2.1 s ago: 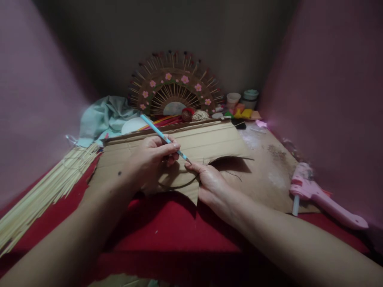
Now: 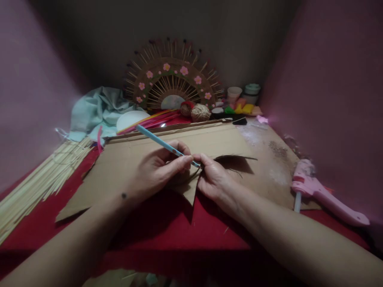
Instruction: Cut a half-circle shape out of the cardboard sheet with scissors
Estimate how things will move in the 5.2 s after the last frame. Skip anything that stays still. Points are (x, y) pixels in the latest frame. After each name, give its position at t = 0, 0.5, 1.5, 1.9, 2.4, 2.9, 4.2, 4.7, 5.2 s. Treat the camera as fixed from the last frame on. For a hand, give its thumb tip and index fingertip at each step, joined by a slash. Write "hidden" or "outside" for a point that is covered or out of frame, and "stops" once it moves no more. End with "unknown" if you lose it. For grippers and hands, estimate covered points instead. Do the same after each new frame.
light blue pencil: (169, 147) (179, 158) (170, 157) (147, 149) (162, 155) (164, 162) (171, 167) (167, 166) (180, 173)
half-circle cardboard template: (179, 171) (179, 171) (179, 171) (179, 171) (179, 171) (176, 169) (182, 176) (178, 175) (189, 175)
large cardboard sheet: (165, 151) (168, 147) (175, 147) (178, 147) (176, 147) (175, 151) (170, 151) stops
left hand: (193, 157)/(189, 161) (201, 166)/(197, 168) (196, 171)/(191, 176) (182, 160)/(178, 163) (167, 176)/(171, 150) (169, 184)/(169, 159) (172, 189)/(173, 163) (168, 187)/(169, 161) (176, 188)/(178, 160)

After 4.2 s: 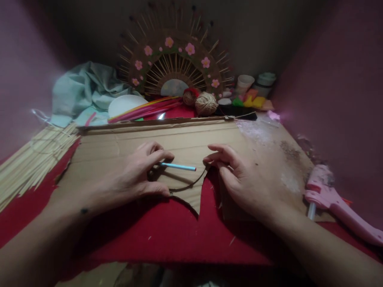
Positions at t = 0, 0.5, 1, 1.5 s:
light blue pencil: (171, 165) (166, 164) (182, 175) (56, 125)
half-circle cardboard template: (183, 175) (178, 173) (187, 178) (115, 147)
left hand: (172, 191)/(173, 161) (167, 189)/(169, 158) (177, 193)/(180, 160) (88, 127)/(94, 134)
right hand: (220, 164)/(209, 148) (218, 163)/(212, 147) (208, 169)/(207, 158) (216, 167)/(217, 172)

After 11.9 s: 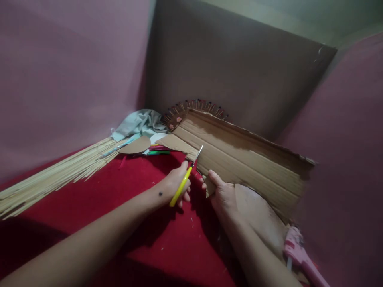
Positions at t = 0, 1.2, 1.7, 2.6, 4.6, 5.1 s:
large cardboard sheet: (233, 158) (235, 158) (230, 157) (224, 155) (230, 152) (226, 162)
yellow-handled scissors: (189, 171) (185, 170) (184, 172) (170, 160) (158, 180) (177, 166)
left hand: (189, 174)/(191, 178) (191, 175)/(185, 184) (184, 190)/(185, 189) (169, 180)/(173, 179) (157, 189)/(161, 173) (200, 170)/(189, 171)
right hand: (209, 170)/(207, 174) (210, 171)/(210, 176) (209, 174)/(208, 178) (206, 176)/(207, 180) (226, 163)/(224, 167) (206, 176)/(195, 179)

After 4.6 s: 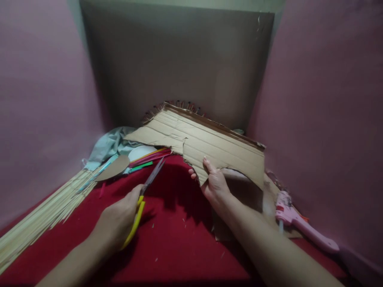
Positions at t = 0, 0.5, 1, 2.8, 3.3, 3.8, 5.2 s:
large cardboard sheet: (202, 145) (198, 156) (179, 178) (193, 156) (193, 145) (195, 149) (205, 136)
yellow-handled scissors: (142, 195) (149, 177) (120, 163) (153, 194) (152, 189) (151, 185) (153, 185)
left hand: (142, 205)/(144, 187) (175, 172)/(165, 178) (145, 160)/(138, 156) (147, 198)/(150, 199) unknown
right hand: (202, 157)/(200, 161) (182, 176)/(174, 183) (216, 151)/(207, 151) (203, 164)/(203, 157) (199, 162)/(202, 154) (199, 164)/(202, 157) (193, 169)/(198, 162)

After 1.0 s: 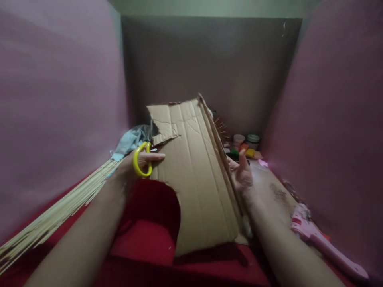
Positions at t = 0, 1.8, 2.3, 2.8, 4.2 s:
large cardboard sheet: (194, 175) (208, 156) (209, 145) (211, 149) (222, 137)
yellow-handled scissors: (144, 155) (168, 187) (168, 183) (168, 178) (170, 179)
left hand: (165, 156)/(159, 151) (163, 190)/(165, 192) unknown
right hand: (231, 153)/(222, 152) (217, 165)/(217, 158) (215, 162)/(218, 155) (214, 164)/(217, 157) (209, 168)/(213, 162)

